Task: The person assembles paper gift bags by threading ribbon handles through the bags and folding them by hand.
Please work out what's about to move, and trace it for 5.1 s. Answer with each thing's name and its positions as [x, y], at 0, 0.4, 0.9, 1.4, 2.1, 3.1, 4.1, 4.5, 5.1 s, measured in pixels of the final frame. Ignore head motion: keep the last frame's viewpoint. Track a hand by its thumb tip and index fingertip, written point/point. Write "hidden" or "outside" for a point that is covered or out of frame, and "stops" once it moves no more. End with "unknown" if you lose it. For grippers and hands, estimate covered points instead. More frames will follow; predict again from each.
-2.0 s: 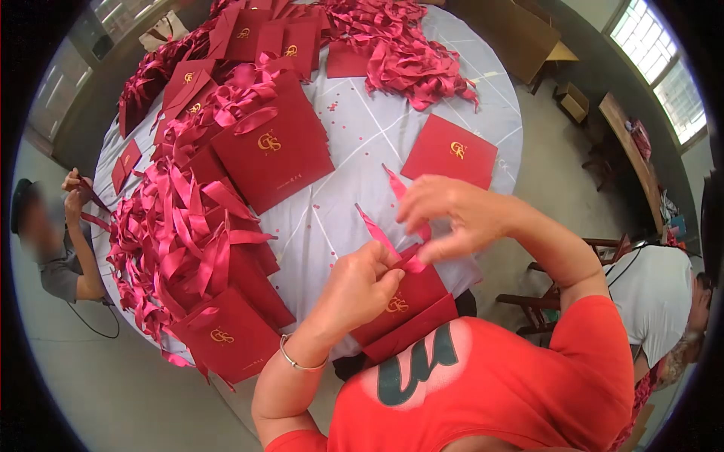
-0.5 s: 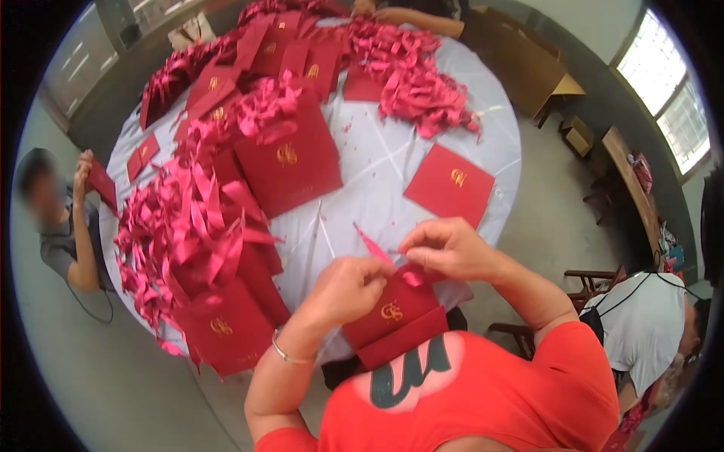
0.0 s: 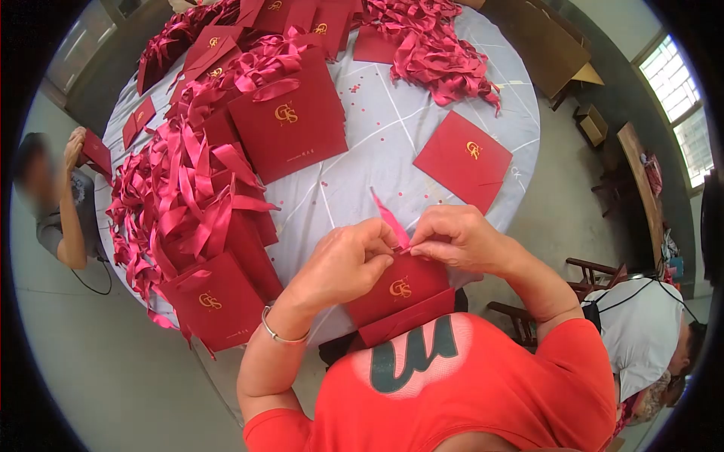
red paper gift bag: [400, 294] [415, 286] [423, 285] [413, 292] [412, 294] [411, 300] [428, 299] stops
pink satin ribbon handle: [396, 228] [419, 221] [422, 224] [419, 226] [417, 227] [412, 220] [447, 287] [446, 290] [429, 247]
left hand: [385, 258]/[386, 245] [384, 268]/[393, 248] [378, 258]/[390, 254] [384, 258]/[393, 260] [387, 259]/[400, 264] [381, 259]/[394, 259] [406, 279]/[402, 270] [403, 276]/[395, 266] [399, 279]/[389, 269]
right hand: [418, 250]/[420, 241] [437, 241]/[439, 234] [440, 238]/[445, 234] [416, 269]/[410, 263] [417, 261]/[413, 254] [404, 264]/[402, 260] [416, 264]/[407, 261] [415, 267]/[402, 261] [405, 198]/[407, 192]

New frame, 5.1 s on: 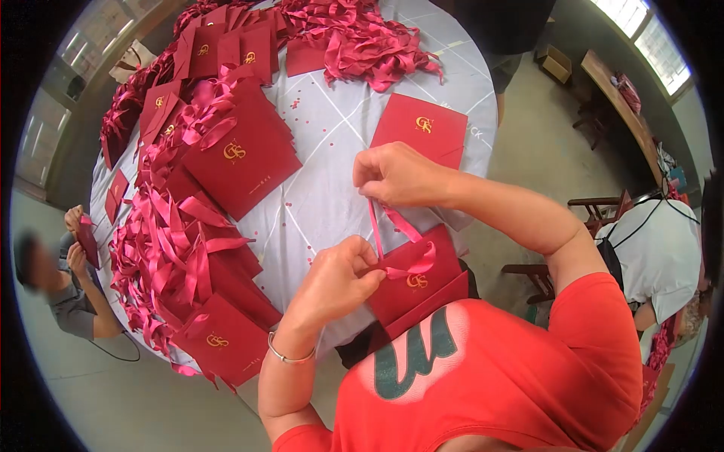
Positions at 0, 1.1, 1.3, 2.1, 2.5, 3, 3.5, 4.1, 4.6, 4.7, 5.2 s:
red paper gift bag: [416, 285] [417, 287] [422, 285] [422, 280] [432, 280] [431, 276] [428, 277] [450, 235] [386, 241] [389, 240] [395, 249]
pink satin ribbon handle: [404, 234] [406, 239] [402, 232] [393, 223] [394, 224] [392, 209] [389, 202] [374, 207] [336, 184] stops
left hand: [378, 275]/[366, 268] [377, 270]/[369, 255] [388, 276]/[388, 252] [415, 264]/[399, 243] [418, 270]/[399, 239] [418, 267]/[402, 237] [415, 268]/[394, 231] [352, 270]/[335, 247] [308, 239]/[304, 225] [329, 234]/[319, 226] [353, 227]/[354, 226]
right hand: [361, 194]/[362, 188] [368, 203]/[373, 195] [366, 195]/[369, 190] [365, 186]/[364, 181] [364, 185]/[364, 181] [360, 163]/[357, 155] [454, 236]/[469, 231] [498, 216]/[494, 202] [390, 301]/[372, 290] [385, 305]/[371, 293] [386, 103]/[385, 98]

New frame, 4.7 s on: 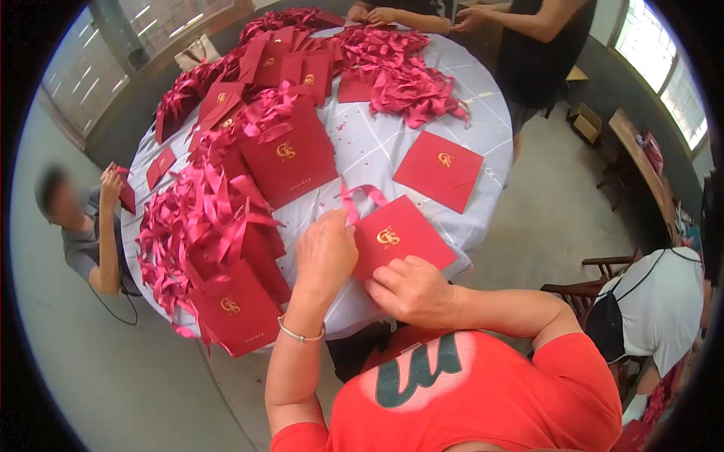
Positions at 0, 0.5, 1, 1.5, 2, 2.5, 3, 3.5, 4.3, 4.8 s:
red paper gift bag: [398, 241] [403, 253] [400, 250] [399, 253] [401, 254] [401, 258] [402, 271] stops
pink satin ribbon handle: [364, 193] [364, 198] [364, 198] [364, 198] [364, 198] [364, 198] [370, 210] [372, 218] stops
pink satin ribbon handle: hidden hidden hidden [389, 105] [396, 109] [404, 100] [408, 201] [417, 203] stops
left hand: [351, 228]/[344, 221] [371, 228]/[373, 228] [373, 227]/[369, 227] [375, 231]/[370, 227] [376, 231]/[370, 226] [375, 234]/[368, 227] [382, 237]/[375, 229] [386, 237]/[386, 234] stops
right hand: [385, 295]/[376, 281] [415, 136]/[415, 132] [376, 105]/[384, 100] [373, 96]/[378, 98] [394, 102]/[386, 97] [425, 72]/[427, 78] [413, 238]/[407, 231] [422, 226]/[412, 224] [414, 229]/[414, 222] [410, 237]/[408, 228]

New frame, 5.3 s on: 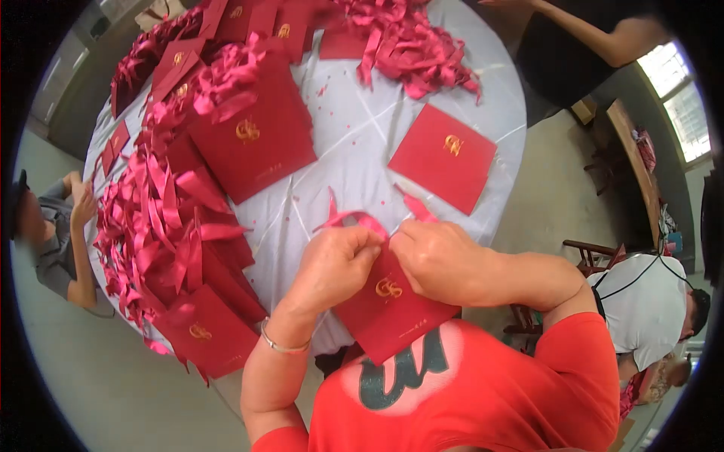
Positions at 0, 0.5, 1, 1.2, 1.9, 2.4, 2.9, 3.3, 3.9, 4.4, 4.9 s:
red paper gift bag: [394, 296] [395, 308] [398, 312] stops
pink satin ribbon handle: [358, 218] [361, 226] [349, 229] [345, 231] [338, 230] [346, 229] [339, 223] [337, 224] [336, 225] [343, 225] [343, 224]
pink satin ribbon handle: [419, 209] [436, 231] [454, 255] [449, 252] [440, 265] [441, 270] [437, 270] [414, 260] [397, 249] [413, 246] [371, 229]
left hand: [377, 250]/[377, 247] [382, 260]/[381, 253] [392, 268]/[383, 256] [389, 270]/[381, 256] [390, 269]/[375, 257] [395, 269]/[376, 263] [393, 271]/[375, 261] [392, 269]/[378, 263] [387, 268]/[379, 259] [393, 264]/[382, 258] [392, 261]/[381, 262]
right hand: [407, 259]/[407, 254] [397, 263]/[398, 250] [386, 248]/[382, 243] [392, 256]/[377, 251] [383, 251]/[376, 240] [381, 242]/[380, 235] [386, 262]/[380, 255] [343, 193]/[340, 186] [388, 216]/[415, 208] [422, 228]/[422, 217] [446, 302]/[450, 282]

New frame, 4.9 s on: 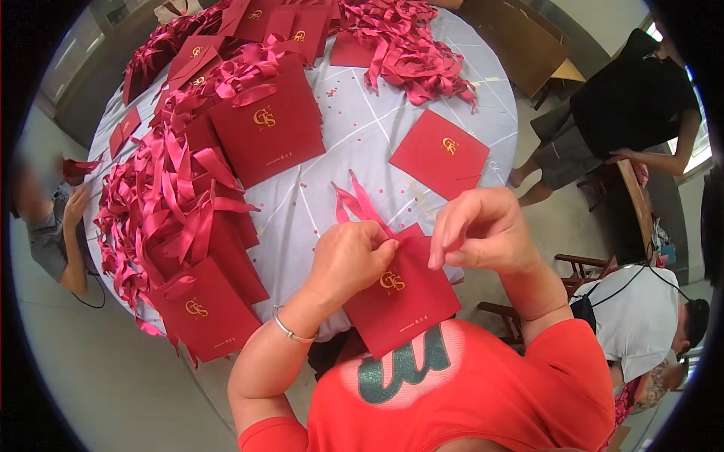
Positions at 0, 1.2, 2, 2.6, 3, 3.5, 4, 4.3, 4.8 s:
red paper gift bag: [399, 292] [412, 283] [406, 289] [401, 293] [397, 298] [404, 291] [414, 284] stops
pink satin ribbon handle: [348, 205] [368, 203] [366, 206] [365, 205] [365, 204] [359, 202] [353, 198] [357, 201] [355, 203]
pink satin ribbon handle: [373, 212] [413, 218] [395, 217] [398, 218] [388, 213] [375, 203] [397, 241] [405, 242] [395, 228]
left hand: [392, 242]/[381, 245] [360, 245]/[376, 238] [368, 248]/[375, 254] [367, 248]/[373, 251] [362, 248]/[371, 252] [363, 251]/[368, 257] [377, 261]/[373, 242] [382, 259]/[382, 249] [381, 254]/[376, 255]
right hand: [446, 258]/[450, 238] [428, 229]/[433, 222] [400, 261]/[398, 253] [398, 260]/[399, 262] [383, 267]/[386, 265] [380, 256]/[382, 250] [390, 228]/[388, 231] [390, 239]/[383, 230] [409, 207]/[402, 197]

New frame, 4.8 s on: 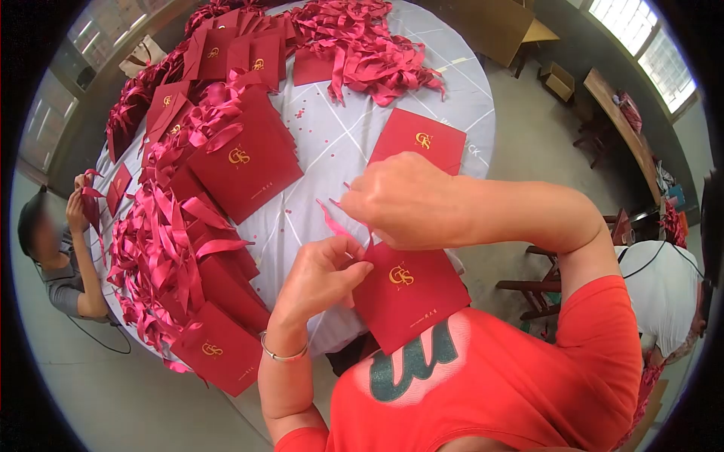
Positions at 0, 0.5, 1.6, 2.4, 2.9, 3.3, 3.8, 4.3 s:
pink satin ribbon handle: [372, 240] [359, 241] [358, 253] [395, 280] [387, 261] [359, 210] [373, 248] [386, 236]
left hand: [368, 265]/[363, 266] [367, 265]/[372, 258] [364, 270]/[374, 272] [365, 275]/[379, 272] [356, 268]/[372, 263] stops
right hand: [382, 216]/[373, 209] [367, 237]/[360, 229] [369, 252]/[356, 238] [370, 266]/[357, 262] [378, 242]/[360, 241] [396, 260]/[366, 252] [374, 243]/[371, 245] [362, 230]/[356, 235]

